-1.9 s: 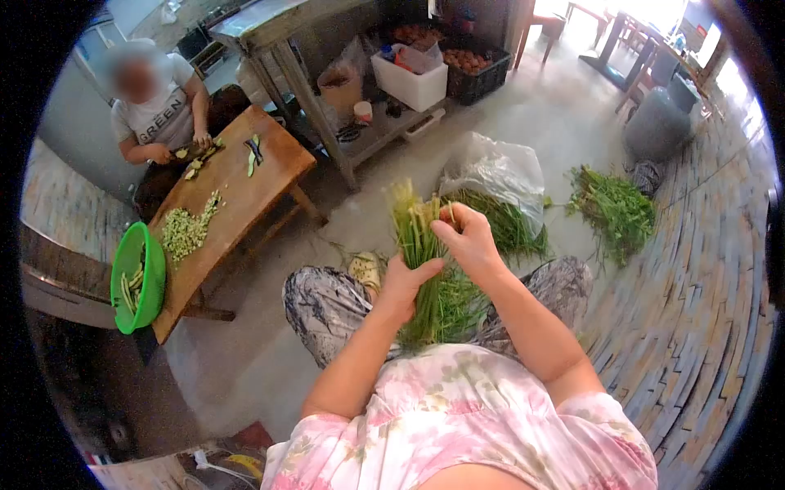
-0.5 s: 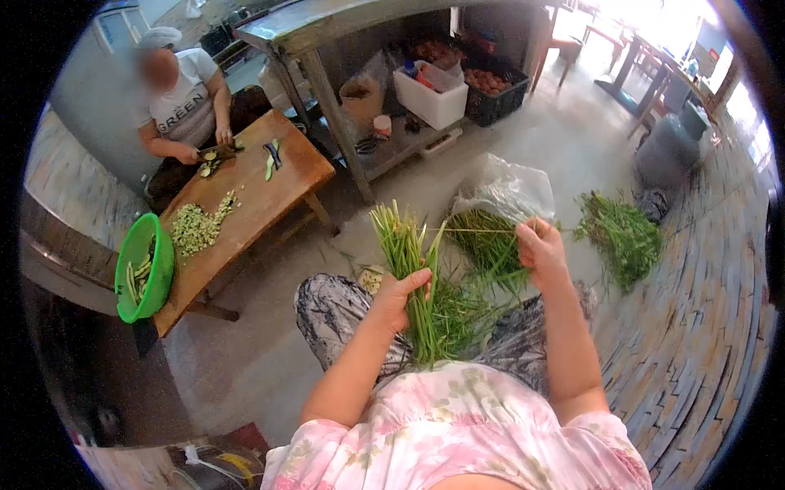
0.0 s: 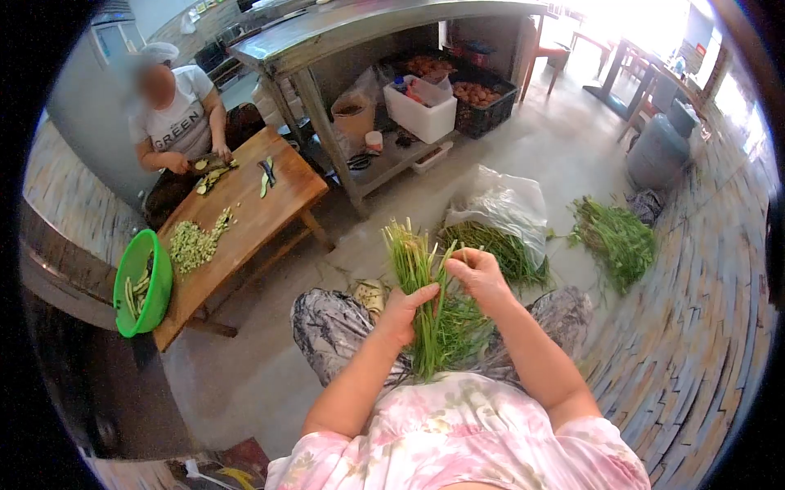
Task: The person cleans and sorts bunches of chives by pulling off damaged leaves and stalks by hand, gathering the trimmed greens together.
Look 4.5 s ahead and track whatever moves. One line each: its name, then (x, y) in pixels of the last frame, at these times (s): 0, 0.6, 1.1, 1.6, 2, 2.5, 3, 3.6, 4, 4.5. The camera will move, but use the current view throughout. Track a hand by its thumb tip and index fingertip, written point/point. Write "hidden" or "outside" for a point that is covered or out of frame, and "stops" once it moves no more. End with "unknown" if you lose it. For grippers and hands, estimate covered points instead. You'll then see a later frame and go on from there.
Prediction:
large bunch of chives: (423, 296) (382, 297) (409, 293) (403, 283) (430, 274) (402, 294) (420, 295) (414, 299) (434, 300) (405, 293)
handful of sorted chives: (444, 276) (527, 283) (470, 287) (477, 291) (474, 291) (492, 273) (481, 263) (499, 261) (505, 255) (522, 255)
left hand: (433, 285)/(432, 280) (388, 279)/(390, 278) (426, 283)/(419, 276) (422, 277)/(418, 269) (451, 277)/(447, 261) (418, 282)/(419, 277) (438, 290)/(437, 287) (434, 292)/(433, 285) (455, 303)/(452, 295) (420, 279)/(419, 272)
right hand: (448, 261)/(446, 263) (529, 228)/(523, 234) (456, 247)/(455, 253) (475, 241)/(471, 249) (459, 249)/(459, 257) (492, 226)/(489, 234) (500, 221)/(498, 228) (555, 208)/(548, 210) stops

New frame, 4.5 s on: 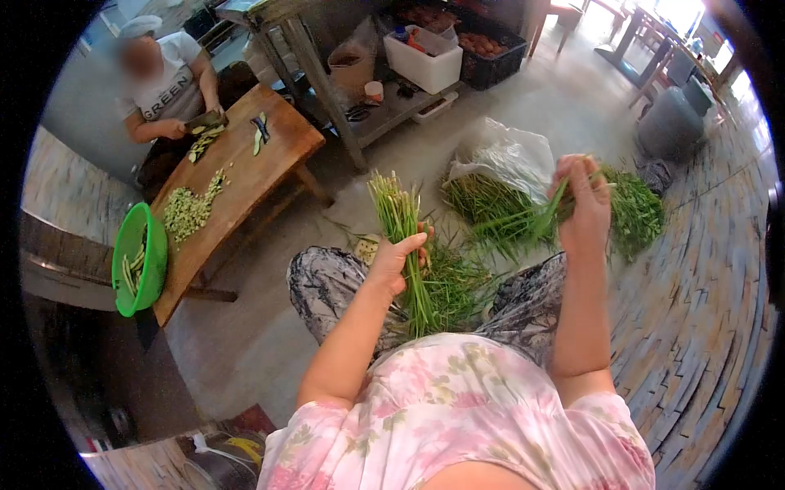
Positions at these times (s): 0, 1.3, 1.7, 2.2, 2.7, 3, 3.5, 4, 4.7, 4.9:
large bunch of chives: (407, 251) (421, 257) (399, 257) (341, 246) (386, 249) (409, 254) (380, 268) (399, 258) (372, 251) (372, 263)
handful of sorted chives: (540, 214) (485, 248) (499, 251) (508, 275) (469, 241) (458, 238) (460, 251) (458, 257) (497, 233) (511, 233)
left hand: (424, 236)/(423, 228) (430, 245)/(438, 239) (403, 235)/(410, 233) (338, 223)/(343, 215) (399, 238)/(403, 228) (426, 243)/(426, 231) (358, 234)/(381, 231) (409, 239)/(409, 229) (392, 236)/(388, 231) (388, 247)/(388, 239)
right hand: (576, 162)/(569, 165) (458, 214)/(458, 213) (472, 216)/(474, 218) (498, 245)/(500, 243) (445, 216)/(446, 211) (438, 206)/(442, 207) (490, 190)/(487, 193) (478, 201)/(477, 205) (527, 182)/(524, 184) (553, 179)/(547, 180)

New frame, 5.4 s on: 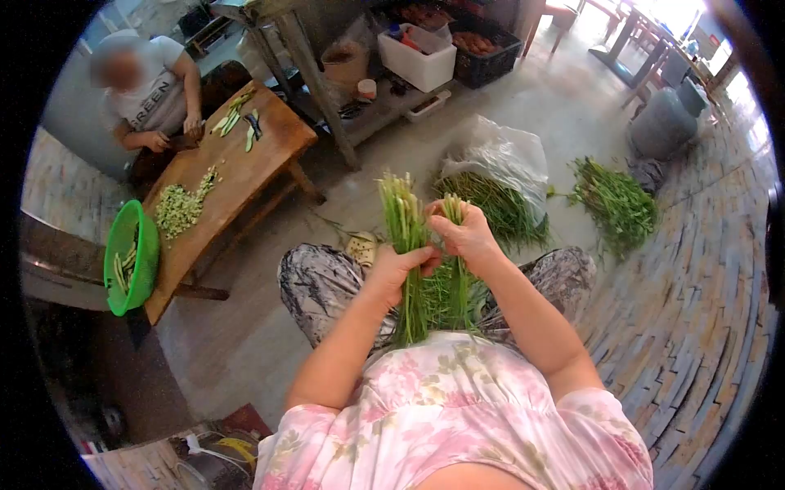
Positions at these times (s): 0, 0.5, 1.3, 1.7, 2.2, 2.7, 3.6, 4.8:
large bunch of chives: (408, 257) (409, 257) (405, 261) (403, 258) (330, 259) (426, 236) (410, 226) (392, 209)
handful of sorted chives: (457, 263) (461, 264) (476, 260) (456, 268) (484, 241) (464, 253) (459, 261) (467, 252)
left hand: (430, 248)/(430, 243) (435, 255)/(431, 247) (420, 251)/(422, 242) (427, 250)/(423, 239) (329, 231)/(329, 232) (452, 240)/(449, 223) (436, 223)/(433, 222) (407, 215)/(402, 211)
right hand: (434, 217)/(433, 217) (427, 219)/(429, 216) (441, 218)/(444, 201) (435, 223)/(436, 224) (519, 182)/(516, 186) (477, 193)/(473, 201) (455, 209)/(458, 217) (507, 201)/(500, 208)

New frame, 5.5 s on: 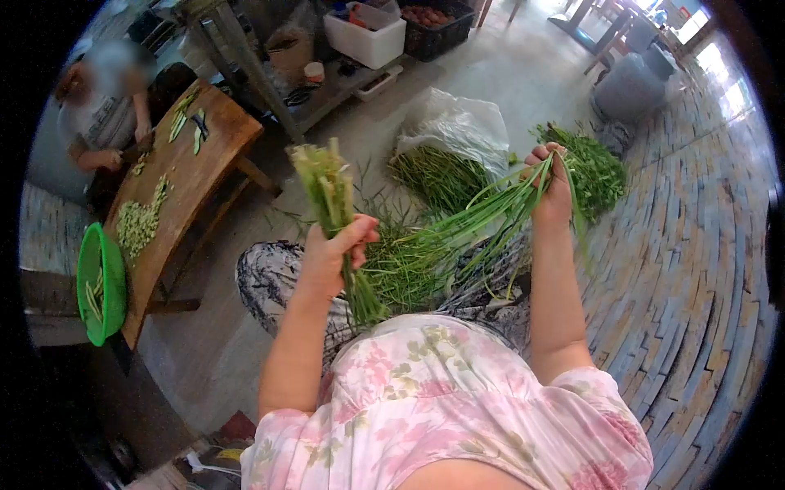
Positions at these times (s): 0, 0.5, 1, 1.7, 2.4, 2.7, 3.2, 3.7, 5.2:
large bunch of chives: (342, 235) (410, 246) (426, 239) (350, 229) (306, 235) (362, 236) (362, 241) (373, 236) (330, 251)
handful of sorted chives: (491, 208) (488, 194) (486, 177) (468, 216) (430, 240) (422, 247) (438, 256) (440, 253) (433, 227)
left hand: (365, 223)/(370, 221) (430, 232)/(438, 235) (450, 236)/(443, 245) (372, 215)/(373, 198) (318, 210)/(313, 208) (388, 231)/(384, 218) (379, 230)/(380, 228) (392, 224)/(390, 223) (345, 245)/(343, 238)
right hand: (563, 151)/(553, 149) (547, 131)/(538, 129) (536, 115)/(525, 117) (459, 156)/(454, 156) (424, 181)/(422, 185) (400, 190)/(402, 196) (390, 221)/(404, 227) (402, 212)/(411, 216) (427, 155)/(430, 160)

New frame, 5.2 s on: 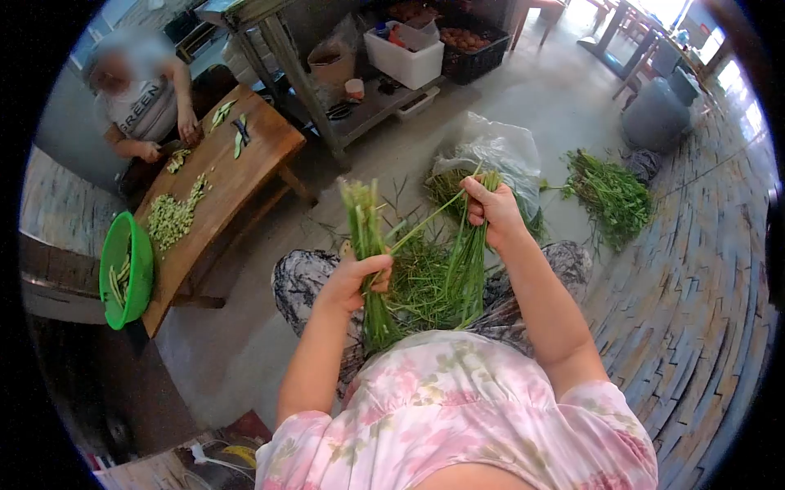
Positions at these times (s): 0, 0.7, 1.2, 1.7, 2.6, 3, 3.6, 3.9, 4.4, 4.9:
large bunch of chives: (372, 263) (345, 266) (383, 262) (383, 262) (391, 259) (378, 252) (386, 246) (398, 236) (348, 246) (404, 247)
handful of sorted chives: (470, 247) (490, 257) (449, 269) (470, 257) (452, 261) (447, 258) (456, 257) (456, 260) (460, 263) (456, 266)
left hand: (388, 259)/(385, 252) (356, 252)/(361, 234) (400, 246)/(401, 241) (406, 253)/(404, 250) (416, 261)/(409, 251) (394, 237)/(393, 236) (415, 250)/(410, 236) (419, 239)/(413, 235) (371, 230)/(370, 235) (427, 251)/(420, 249)
right hand: (468, 180)/(471, 185) (454, 216)/(455, 214) (418, 221)/(422, 227) (448, 205)/(452, 209) (474, 181)/(471, 193) (446, 204)/(443, 208) (476, 193)/(469, 202) (469, 197)/(463, 206) (468, 195)/(465, 208) (455, 202)/(459, 215)

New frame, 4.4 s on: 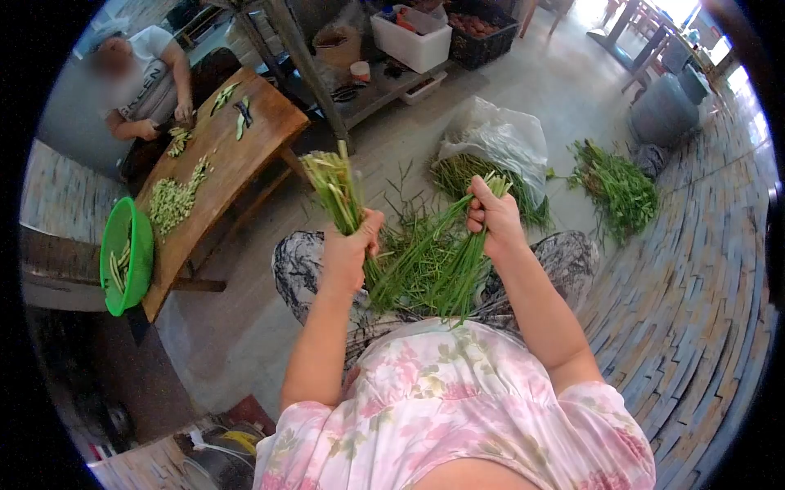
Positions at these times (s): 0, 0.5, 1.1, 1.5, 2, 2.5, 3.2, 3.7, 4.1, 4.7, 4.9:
large bunch of chives: (352, 227) (410, 229) (305, 252) (366, 235) (394, 233) (434, 227) (457, 233) (412, 223) (408, 207) (404, 192) (413, 172)
handful of sorted chives: (467, 247) (464, 250) (509, 219) (505, 212) (565, 216) (558, 330) (602, 304) hidden hidden hidden hidden
a few chive stalks: hidden hidden hidden hidden hidden hidden hidden (441, 211) (442, 187) (447, 175) (456, 164)
left hand: (376, 211)/(375, 216) (434, 234)/(426, 231) (312, 230)/(307, 229) (385, 226)/(392, 225) (408, 224)/(417, 226) (448, 225)/(449, 222) (481, 241)/(476, 233) (430, 219)/(427, 225) (429, 215)/(423, 217) (425, 186)/(419, 194) (432, 184)/(425, 185)
right hand: (477, 178)/(474, 191) (463, 184)/(467, 198) (579, 172)/(569, 176) (572, 168)/(563, 174) (623, 154)/(612, 159) (601, 304)/(597, 309) (465, 207)/(468, 205) (460, 174)/(458, 182) (430, 167)/(430, 157) (448, 146)/(445, 145) (461, 135)/(462, 135)

